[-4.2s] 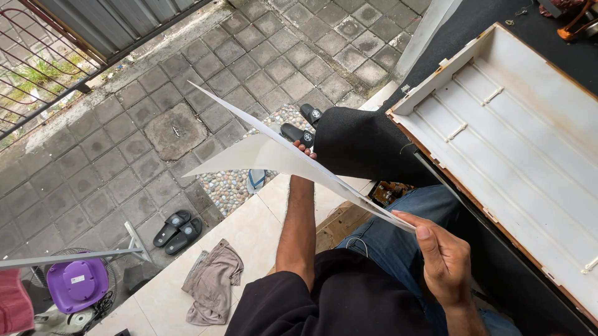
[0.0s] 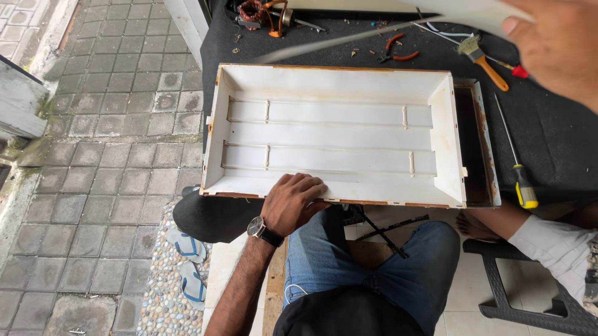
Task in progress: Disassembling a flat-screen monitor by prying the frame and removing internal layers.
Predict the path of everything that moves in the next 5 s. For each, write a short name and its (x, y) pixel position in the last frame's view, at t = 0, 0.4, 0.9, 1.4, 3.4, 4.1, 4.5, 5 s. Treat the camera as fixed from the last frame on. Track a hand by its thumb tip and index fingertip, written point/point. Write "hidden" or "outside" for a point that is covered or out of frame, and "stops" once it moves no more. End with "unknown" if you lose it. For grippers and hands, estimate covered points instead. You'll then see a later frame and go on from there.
white diffuser sheets: (420, 17) (354, 26) (348, 63) (338, 61) (362, 99) (359, 83) stops
rusty metal backlight tray with white liner: (335, 135) (332, 138) (332, 138) (334, 143) (109, 164) (402, 145) (401, 226) (389, 197)
left hand: (329, 203)/(326, 190) (329, 201)/(325, 189) (328, 202)/(323, 187) (318, 191)/(325, 181) outside (390, 232)/(362, 164) (395, 274)/(385, 265) (371, 249)/(368, 247)
right hand: (494, 18)/outside (451, 22)/(431, 9) (424, 68)/(394, 66) (392, 76)/(381, 68) (363, 168)/(372, 124) (467, 206)/(384, 157) (447, 291)/(415, 244) (405, 260)/(390, 233)

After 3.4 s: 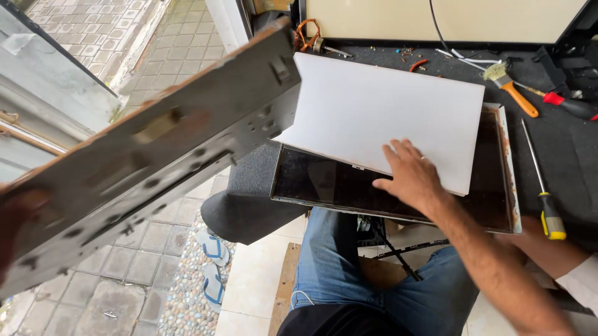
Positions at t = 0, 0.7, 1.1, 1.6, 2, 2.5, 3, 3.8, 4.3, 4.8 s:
white diffuser sheets: (378, 119) (373, 79) stops
rusty metal backlight tray with white liner: (154, 159) (383, 155) (390, 234) (391, 210) (388, 187) (394, 177) (391, 173) (395, 173) (391, 175) (388, 171)
left hand: (45, 195)/(53, 211) (370, 232)/(350, 171) (378, 277)/(372, 269) (367, 257)/(364, 256) (368, 237)/(363, 231) (311, 175)/(302, 163) (271, 143)/(265, 148) (289, 152)/(281, 145) (301, 170)/(289, 150) (282, 151)/(260, 147)
right hand: (374, 184)/(386, 144) (430, 209)/(370, 166) (428, 300)/(407, 255) (403, 275)/(392, 247) (405, 241)/(378, 240) (420, 234)/(403, 243) (476, 236)/(459, 246) (473, 236)/(466, 254) (474, 233)/(463, 253) (474, 233)/(445, 242)

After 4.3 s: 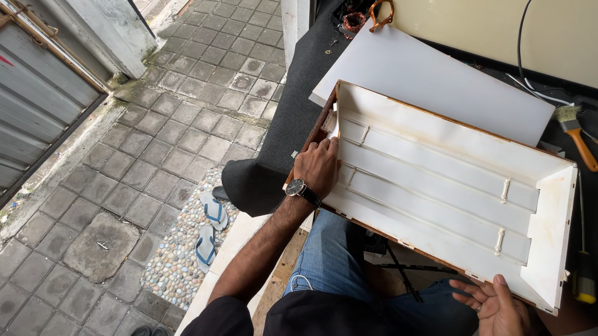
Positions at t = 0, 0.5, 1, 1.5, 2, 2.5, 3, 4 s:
rusty metal backlight tray with white liner: (432, 191) (431, 187) (429, 181) (415, 188) (421, 188) (422, 185) stops
left hand: (341, 161)/(334, 138) (327, 136)/(306, 126) (320, 138)/(305, 144) (324, 141)/(302, 150) (324, 138)/(306, 148) stops
right hand: (498, 272)/(480, 289) (502, 273)/(465, 273) (547, 264)/(562, 244) (495, 176)/(527, 175) (396, 150)/(441, 151) (450, 149)/(448, 149) (444, 125)/(441, 132) (455, 140)/(457, 128)

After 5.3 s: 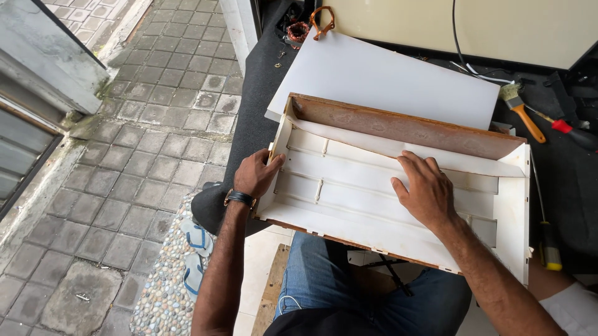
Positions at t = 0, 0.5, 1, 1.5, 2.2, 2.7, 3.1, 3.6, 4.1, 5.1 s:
left hand: (285, 155)/(274, 167) (285, 156)/(272, 169) (286, 156)/(271, 171) (284, 156)/(271, 169) (282, 156)/(271, 169) (280, 157)/(265, 173) (279, 157)/(266, 172) (279, 159)/(273, 140) (284, 164)/(287, 137) (321, 183)/(307, 147)
right hand: (396, 181)/(400, 161) (397, 182)/(401, 160) (402, 183)/(404, 160) (414, 174)/(417, 151) (453, 158)/(454, 154) (459, 155)/(457, 152) (443, 160)/(446, 152) (436, 165)/(433, 158) (437, 166)/(436, 158) (439, 166)/(448, 146)

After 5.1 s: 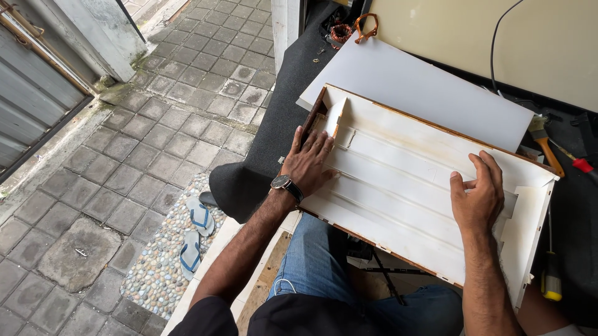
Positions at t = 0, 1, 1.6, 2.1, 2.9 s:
left hand: (340, 173)/(333, 137) (298, 153)/(299, 150) (302, 151)/(300, 149) (308, 152)/(303, 151) (308, 151)/(304, 150)
right hand: (458, 175)/(470, 157) (459, 175)/(460, 167) (440, 179)/(449, 187) (435, 187)/(452, 191) (459, 178)/(468, 176)

